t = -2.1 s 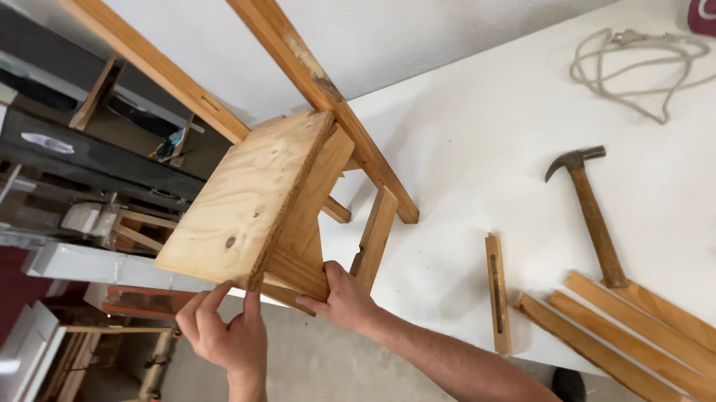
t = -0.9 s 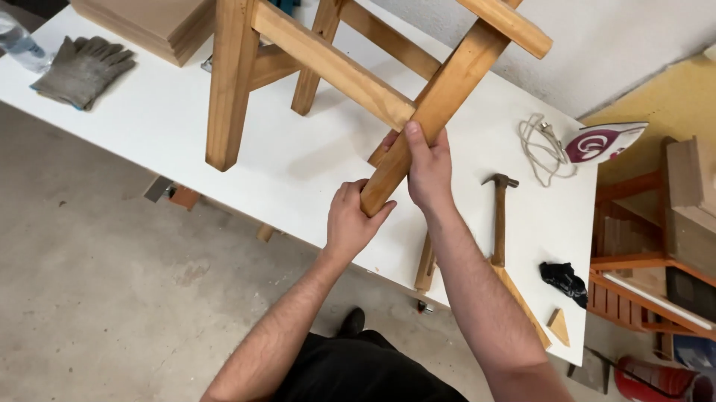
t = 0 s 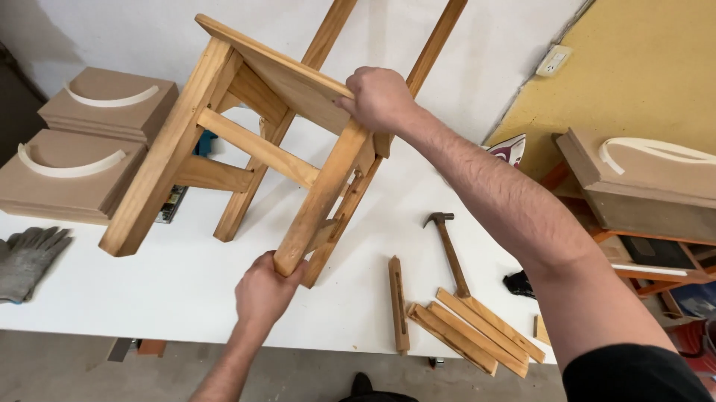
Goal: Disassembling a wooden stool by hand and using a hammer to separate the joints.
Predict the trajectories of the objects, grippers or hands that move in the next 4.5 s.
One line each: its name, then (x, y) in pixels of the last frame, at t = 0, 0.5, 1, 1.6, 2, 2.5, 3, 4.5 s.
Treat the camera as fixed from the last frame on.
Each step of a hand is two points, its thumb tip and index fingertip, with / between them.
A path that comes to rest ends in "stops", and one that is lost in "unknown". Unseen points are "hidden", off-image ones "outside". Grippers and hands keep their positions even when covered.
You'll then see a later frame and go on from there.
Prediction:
wooden stool with tall back posts: (285, 134) (285, 184) (300, 192) (302, 195) (279, 202) (273, 206) (272, 204) (260, 196)
claw hammer with wooden handle: (450, 250) (450, 250) (450, 250) (460, 232) (371, 240) (381, 227) (386, 216) (262, 142)
left hand: (302, 265)/(281, 276) (279, 289)/(253, 300) (284, 291)/(252, 301) (281, 293)/(249, 300) (281, 291)/(259, 285) (279, 291)/(262, 279) (278, 291)/(260, 280) (155, 202)/(134, 198)
right hand: (335, 102)/(362, 107) (340, 155)/(365, 163) (411, 170)/(408, 192) (458, 243)/(461, 246) (391, 262)/(402, 255) (391, 244)/(406, 238) (395, 240)/(408, 232) (258, 164)/(284, 169)

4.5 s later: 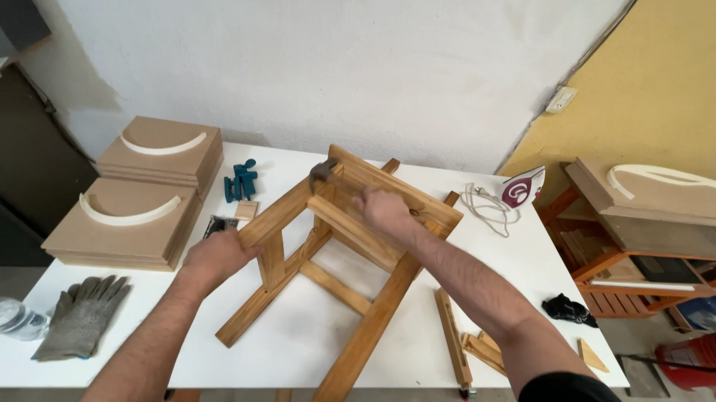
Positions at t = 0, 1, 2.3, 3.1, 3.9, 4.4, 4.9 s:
wooden stool with tall back posts: (349, 240) (347, 252) (345, 255) (350, 247) (348, 251) (348, 254) (353, 263)
claw hammer with wooden handle: (350, 191) (347, 200) (352, 198) (357, 190) (354, 192) (344, 201) (320, 226)
left hand: (263, 250)/(234, 246) (260, 251)/(233, 249) (263, 263)/(235, 260) (261, 265)/(232, 262) (261, 270)/(232, 269) (259, 272)/(232, 269) (257, 278)/(232, 276)
right hand: (348, 211)/(364, 213) (348, 204)/(361, 205) (347, 209)/(365, 216) (344, 214)/(366, 223) (342, 212)/(369, 224) (339, 216)/(364, 227) (322, 233)/(347, 240)

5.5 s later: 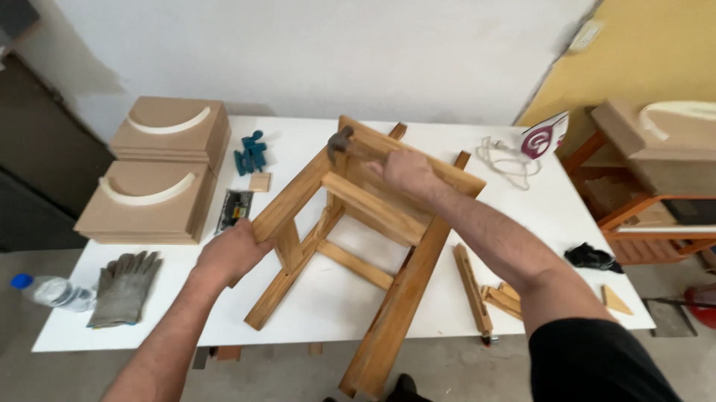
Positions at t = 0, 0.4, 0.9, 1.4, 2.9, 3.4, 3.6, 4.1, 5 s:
wooden stool with tall back posts: (365, 218) (365, 219) (379, 216) (369, 217) (375, 211) (373, 212) (373, 213) (377, 210) (389, 210)
claw hammer with wooden handle: (368, 156) (375, 165) (564, 236) (522, 213) (542, 203) (542, 203) (542, 203) (542, 203) (556, 169)
left hand: (275, 250)/(248, 251) (273, 247)/(247, 253) (291, 249)/(262, 231) (393, 303)/(365, 290) (376, 313)/(356, 307) (369, 320)/(349, 313) (370, 319)/(350, 312) (399, 300)/(365, 287) (302, 225)/(279, 223)
right hand: (359, 180)/(386, 189) (382, 183)/(395, 197) (544, 245)/(537, 261) (504, 235)/(507, 239) (438, 215)/(436, 206) (442, 212)/(438, 209) (440, 214)/(440, 210) (505, 181)/(478, 183) (552, 181)/(544, 185)

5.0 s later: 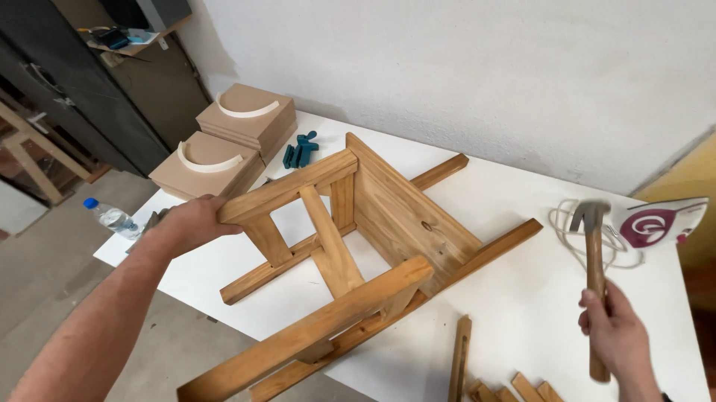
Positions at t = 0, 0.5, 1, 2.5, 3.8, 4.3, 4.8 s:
wooden stool with tall back posts: (352, 246) (307, 242) (299, 231) (289, 234) stops
claw hammer with wooden handle: (595, 279) (315, 205) (335, 177) (281, 201) (260, 218) (264, 209) (312, 179)
left hand: (240, 228)/(228, 218) (223, 234)/(228, 216) (210, 227)/(223, 213) (206, 230)/(215, 215) (209, 233)/(217, 218) (204, 234)/(211, 219) (205, 235)/(210, 220)
right hand: (586, 292)/(577, 292) (328, 227)/(357, 230) (336, 196)/(369, 211) (289, 220)/(325, 235) (271, 238)/(311, 247) (273, 227)/(316, 233) (303, 209)/(343, 225)

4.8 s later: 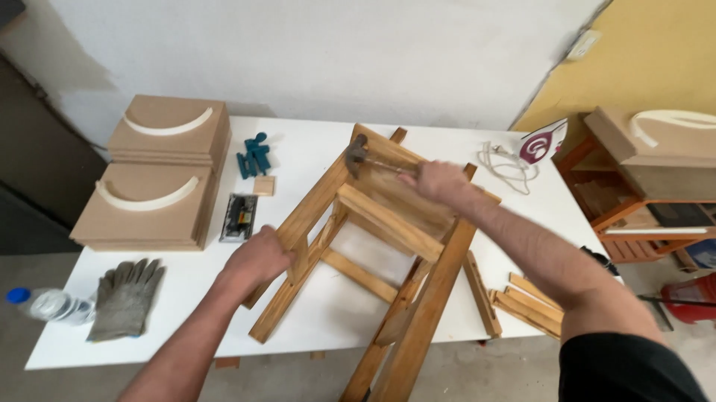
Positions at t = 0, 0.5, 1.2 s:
claw hammer with wooden handle: (387, 166) (385, 167) (446, 221)
right hand: (385, 196)/(412, 201) (391, 190)/(415, 194) (450, 244)/(470, 262)

